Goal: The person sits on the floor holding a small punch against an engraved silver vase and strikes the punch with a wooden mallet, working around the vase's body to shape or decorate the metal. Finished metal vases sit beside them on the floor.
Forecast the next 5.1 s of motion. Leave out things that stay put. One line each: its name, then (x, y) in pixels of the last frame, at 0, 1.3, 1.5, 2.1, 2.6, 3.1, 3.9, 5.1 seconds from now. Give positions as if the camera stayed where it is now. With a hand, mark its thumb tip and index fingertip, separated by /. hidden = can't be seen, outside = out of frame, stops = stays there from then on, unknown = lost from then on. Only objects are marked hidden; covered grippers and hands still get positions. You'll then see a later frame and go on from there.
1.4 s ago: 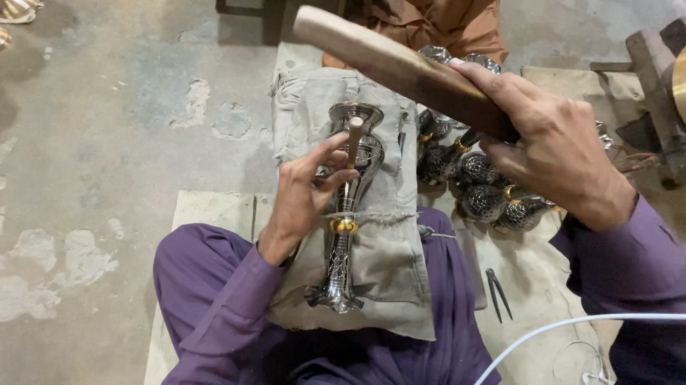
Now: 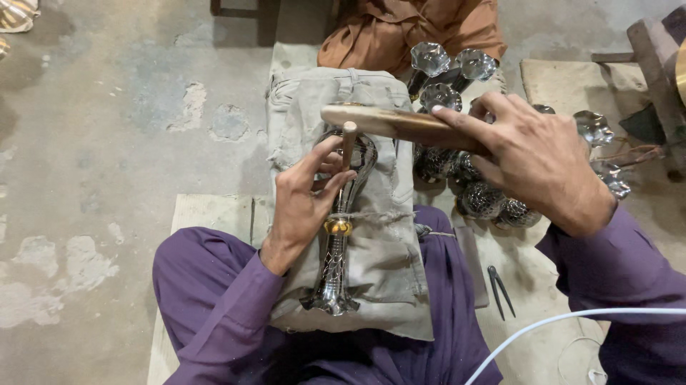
flat wooden mallet: (423, 129) (439, 152) (445, 171) (456, 144) (420, 110) (410, 112) (432, 127) (455, 146)
small punch: (347, 149) (387, 164) (392, 177) (335, 150) (339, 156) (350, 155) (374, 153) (366, 147)
left hand: (352, 175)/(341, 135) (363, 189)/(387, 153) (365, 179)/(399, 164) (350, 177)/(328, 139) (354, 178)/(332, 143) (361, 182)/(344, 142) (364, 187)/(370, 144) (359, 181)/(360, 136)
right hand: (473, 157)/(439, 106) (476, 186)/(476, 144) (467, 206)/(475, 175) (474, 190)/(480, 139) (469, 124)/(435, 83) (463, 123)/(427, 85) (497, 158)/(471, 108) (485, 195)/(480, 143)

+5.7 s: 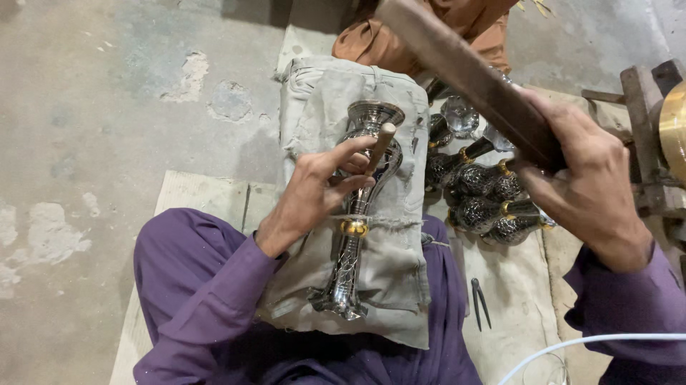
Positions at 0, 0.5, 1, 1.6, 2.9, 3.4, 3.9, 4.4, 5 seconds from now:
flat wooden mallet: (488, 88) (428, 64) (394, 68) (444, 127) (479, 153) (490, 130) (444, 83) (425, 155) (322, 339)
small punch: (378, 150) (365, 147) (353, 149) (384, 155) (383, 155) (384, 158) (359, 152) (302, 175) (307, 207)
left hand: (367, 183)/(374, 137) (368, 182)/(360, 137) (363, 177)/(348, 139) (373, 189)/(377, 146) (369, 187)/(382, 142) (369, 190)/(379, 147) (368, 186)/(356, 144) (326, 202)/(305, 175) (335, 234)/(311, 201)
right hand: (522, 149)/(524, 86) (493, 131)/(473, 57) (470, 125)/(441, 55) (514, 162)/(489, 111) (512, 208)/(512, 154) (544, 162)/(539, 107) (507, 123)/(488, 60) (450, 218)/(459, 184) (351, 324)/(330, 305)

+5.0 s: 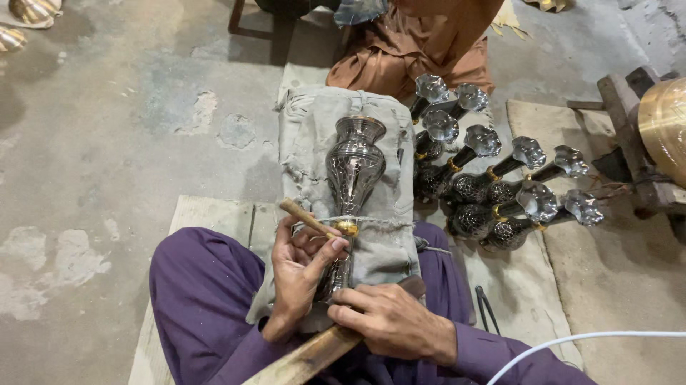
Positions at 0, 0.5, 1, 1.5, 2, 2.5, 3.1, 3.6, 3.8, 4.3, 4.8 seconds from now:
flat wooden mallet: (327, 345) (388, 224) (443, 144) (422, 107) (385, 104) (394, 102) (418, 132) (422, 138) (443, 139) (484, 143) (467, 187)
small punch: (308, 219) (307, 183) (337, 160) (340, 162) (331, 167) (331, 168) (344, 168) (358, 168) (367, 169) (382, 170) (395, 183)
left hand: (335, 243)/(311, 214) (325, 211)/(303, 177) (348, 189)/(338, 149) (349, 190)/(337, 152) (346, 192)/(329, 158) (346, 192)/(328, 156) (351, 193)/(343, 155) (354, 195)/(357, 155) (357, 196)/(364, 155) (364, 197)/(380, 160) (367, 203)/(393, 172)
right hand: (354, 330)/(333, 311) (395, 270)/(397, 236) (476, 190)/(474, 139) (470, 155)/(450, 96) (454, 147)/(424, 91) (454, 149)/(428, 94) (473, 162)/(449, 118) (470, 175)/(460, 126) (482, 189)/(477, 136) (477, 204)/(487, 155) (465, 233)/(481, 197)

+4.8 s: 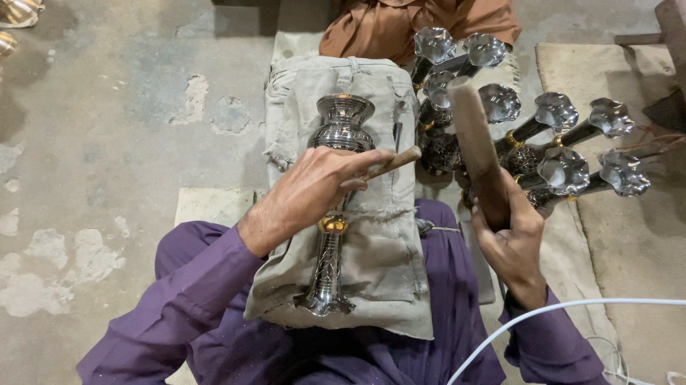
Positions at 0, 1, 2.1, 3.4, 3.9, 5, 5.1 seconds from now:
flat wooden mallet: (480, 158) (453, 209) (477, 173) (421, 103) (428, 103) (434, 137) (486, 110)
small punch: (393, 163) (400, 198) (386, 171) (321, 155) (365, 153) (376, 155) (377, 156)
left hand: (365, 187)/(390, 151) (366, 191)/(403, 184) (362, 193)/(388, 155) (342, 181)/(321, 149) (356, 182)/(361, 138) (354, 186)/(372, 145) (356, 187)/(374, 146)
right hand: (479, 210)/(497, 169) (454, 240)/(472, 219) (494, 204)/(521, 161) (459, 113)/(399, 63) (496, 147)/(468, 79) (459, 176)/(463, 144) (457, 179)/(464, 150)

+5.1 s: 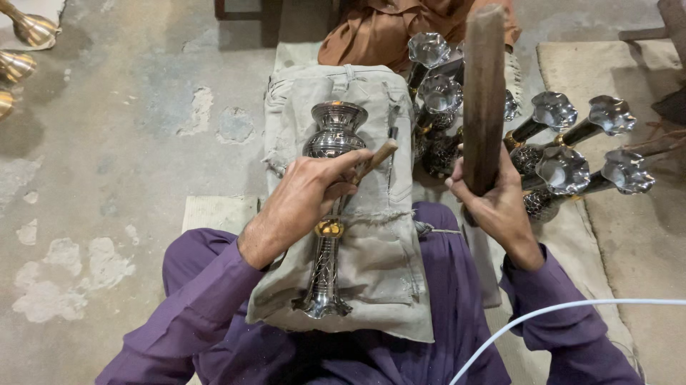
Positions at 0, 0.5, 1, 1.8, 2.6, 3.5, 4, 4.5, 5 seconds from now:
flat wooden mallet: (482, 112) (493, 144) (491, 168) (502, 199) (390, 149) (438, 128) (456, 131) (468, 149) (456, 173)
small punch: (374, 160) (381, 170) (387, 184) (315, 146) (330, 170) (355, 162) (362, 159) (381, 161) (390, 174)
left hand: (355, 191)/(370, 150) (357, 195)/(380, 158) (357, 207)/(386, 171) (333, 178)/(312, 136) (334, 184)/(324, 157) (343, 185)/(349, 148) (349, 186)/(357, 148) (354, 185)/(374, 154) (360, 183)/(388, 166)
right hand: (456, 181)/(462, 152) (450, 198)/(461, 174) (446, 209)/(457, 188) (429, 241)/(439, 236) (462, 189)/(461, 145) (467, 194)/(477, 131) (472, 205)/(480, 143) (454, 222)/(477, 167) (440, 240)/(461, 198)

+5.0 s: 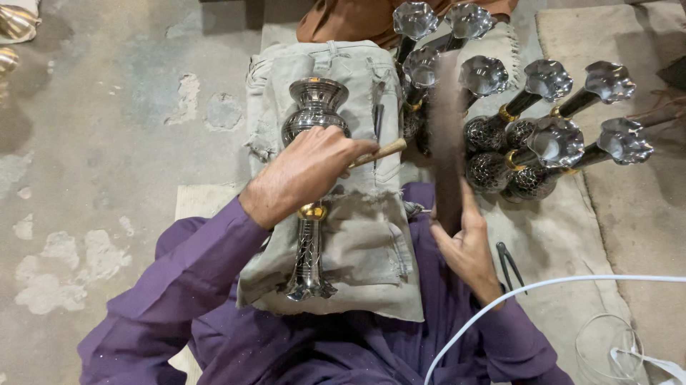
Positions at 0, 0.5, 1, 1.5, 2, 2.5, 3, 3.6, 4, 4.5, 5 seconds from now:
flat wooden mallet: (448, 150) (450, 143) (391, 113) (374, 106) (369, 110) (366, 130) (377, 123) (455, 102) (433, 138) (459, 154) (446, 173)
small punch: (378, 153) (340, 125) (323, 135) (327, 138) (323, 142) (318, 153) (330, 146) (359, 141) (367, 146) (374, 156) (378, 142)
left hand: (348, 163)/(377, 145) (333, 160)/(335, 113) (328, 166)/(319, 122) (329, 165)/(321, 128) (328, 167)/(317, 130) (323, 170)/(311, 140) (329, 170)/(324, 135) (340, 172)/(353, 130) (342, 170)/(359, 141) (346, 177)/(373, 146) (335, 153)/(369, 130)
right hand: (433, 220)/(453, 175) (440, 210)/(463, 160) (448, 156)/(431, 102) (451, 132)/(419, 76) (448, 128)/(416, 80) (449, 132)/(404, 92) (456, 149)/(427, 102) (450, 182)/(456, 134) (442, 203)/(452, 162) (432, 216)/(445, 184) (434, 229)/(446, 197)

